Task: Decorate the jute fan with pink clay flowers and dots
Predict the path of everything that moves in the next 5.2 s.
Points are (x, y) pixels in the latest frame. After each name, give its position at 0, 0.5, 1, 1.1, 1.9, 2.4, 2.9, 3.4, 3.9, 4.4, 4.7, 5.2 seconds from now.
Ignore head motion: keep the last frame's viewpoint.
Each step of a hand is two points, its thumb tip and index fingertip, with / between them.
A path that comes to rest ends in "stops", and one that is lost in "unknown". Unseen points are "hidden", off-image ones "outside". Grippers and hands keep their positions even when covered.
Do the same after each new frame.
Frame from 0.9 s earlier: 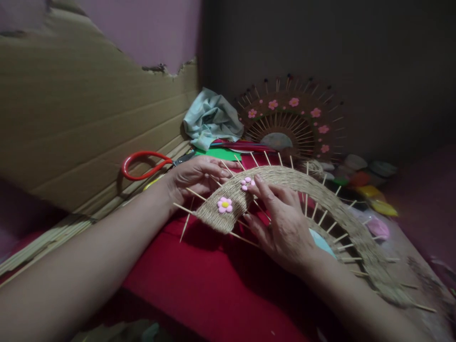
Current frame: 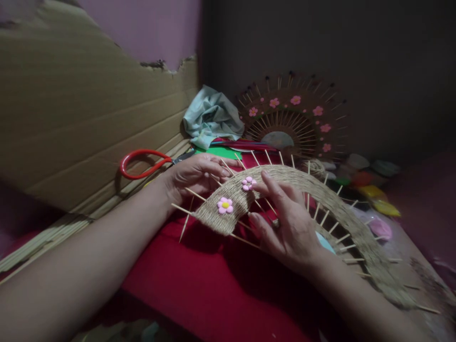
right hand: (254, 213)/(260, 168) (246, 217)/(246, 178) (247, 216)/(254, 171) (246, 216)/(251, 173) (243, 215)/(256, 167) (243, 218)/(250, 174) (251, 220)/(259, 176) (248, 216)/(250, 180) (251, 216)/(255, 175) (246, 214)/(254, 171) (254, 212)/(268, 165) (251, 213)/(257, 172)

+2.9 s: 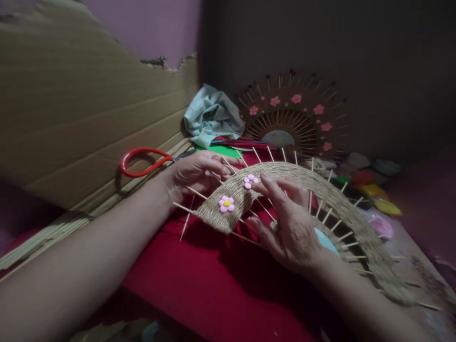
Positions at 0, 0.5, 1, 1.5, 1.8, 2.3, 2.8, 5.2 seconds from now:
jute fan with wooden spokes: (309, 206) (308, 206) (309, 206) (307, 207) (307, 207) (307, 206) (308, 207) (271, 212)
left hand: (232, 175)/(245, 164) (232, 175)/(246, 163) (231, 177)/(247, 163) (232, 176)/(246, 162) (231, 176)/(245, 162) (231, 176)/(246, 161) (231, 176)/(245, 161) (222, 156)/(222, 154)
right hand: (252, 218)/(260, 174) (249, 215)/(251, 177) (252, 214)/(256, 173) (247, 212)/(255, 169) (255, 210)/(270, 163) (252, 211)/(259, 169) (256, 208)/(264, 167) (385, 203)/(390, 199)

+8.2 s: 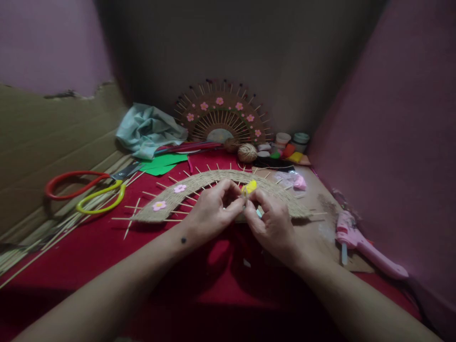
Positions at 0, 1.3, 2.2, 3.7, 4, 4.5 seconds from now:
small plastic bag of yellow clay: (250, 188) (240, 198) (242, 203) (248, 197) (246, 196) (266, 184)
left hand: (244, 199)/(243, 201) (227, 194)/(227, 193) (235, 200)/(233, 203) (227, 186)/(226, 189) (231, 194)/(232, 188) (221, 180)/(229, 185)
right hand: (248, 202)/(248, 211) (239, 204)/(233, 189) (239, 207)/(229, 196) (246, 201)/(236, 191) (246, 201)/(238, 190) (265, 184)/(258, 180)

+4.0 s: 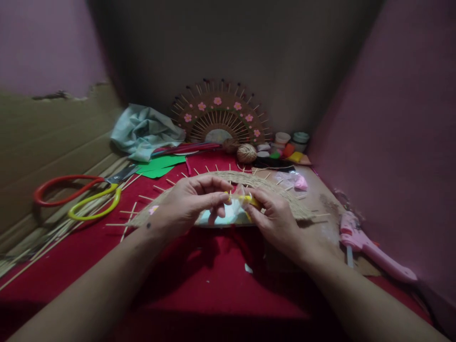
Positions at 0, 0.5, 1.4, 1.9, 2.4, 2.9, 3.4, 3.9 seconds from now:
small plastic bag of yellow clay: (247, 199) (267, 186) (258, 193) (257, 192) (258, 191) (256, 194) (257, 197) (257, 198)
tiny yellow clay ball: (229, 195) (218, 186) (226, 200) (231, 209) (230, 205) (226, 204) (197, 189) (175, 177)
left hand: (231, 197)/(232, 191) (221, 183)/(229, 187) (239, 224)/(236, 225) (235, 210)/(245, 204) (234, 197)/(235, 207) (230, 195)/(233, 208) (225, 192)/(226, 189) (178, 178)/(178, 175)
right hand: (247, 204)/(238, 193) (267, 186)/(259, 182) (260, 194)/(254, 185) (260, 193)/(254, 188) (260, 192)/(253, 186) (260, 193)/(252, 184) (254, 195)/(249, 187) (253, 196)/(250, 188)

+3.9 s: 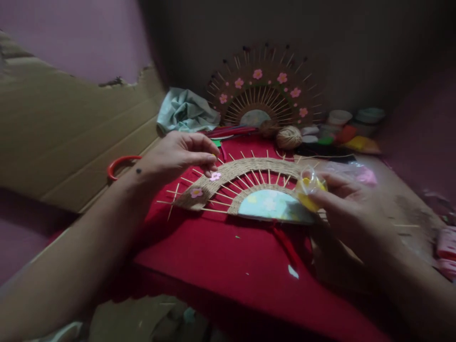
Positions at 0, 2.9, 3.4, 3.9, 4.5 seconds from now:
tiny yellow clay ball: (216, 160) (214, 176) hidden hidden (215, 175)
left hand: (218, 160)/(219, 158) (203, 183)/(216, 176) (203, 188)/(215, 184) (204, 186)/(217, 182) (217, 169)/(218, 173)

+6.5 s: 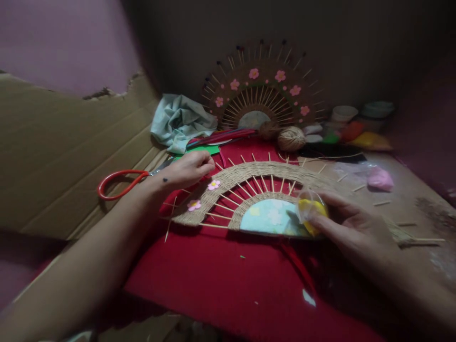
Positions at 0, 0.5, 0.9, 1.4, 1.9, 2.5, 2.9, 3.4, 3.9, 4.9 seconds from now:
small plastic bag of yellow clay: (311, 214) (311, 215) (316, 219) (333, 213) (353, 223) (404, 149) (406, 153) (411, 161) (421, 177) (421, 177)
small plastic bag of pink clay: (378, 179) (378, 179) (378, 179) (378, 179) (378, 179) (378, 179) (378, 179) (388, 155) (300, 206) (296, 219)
right hand: (305, 208)/(297, 197) (304, 210)/(297, 196) (307, 212)/(301, 198) (311, 208)/(313, 197) (313, 209)/(299, 199) (397, 141)/(400, 139) (379, 156)/(380, 158) (369, 161)/(365, 145) (297, 211)/(289, 189) (290, 219)/(285, 189)

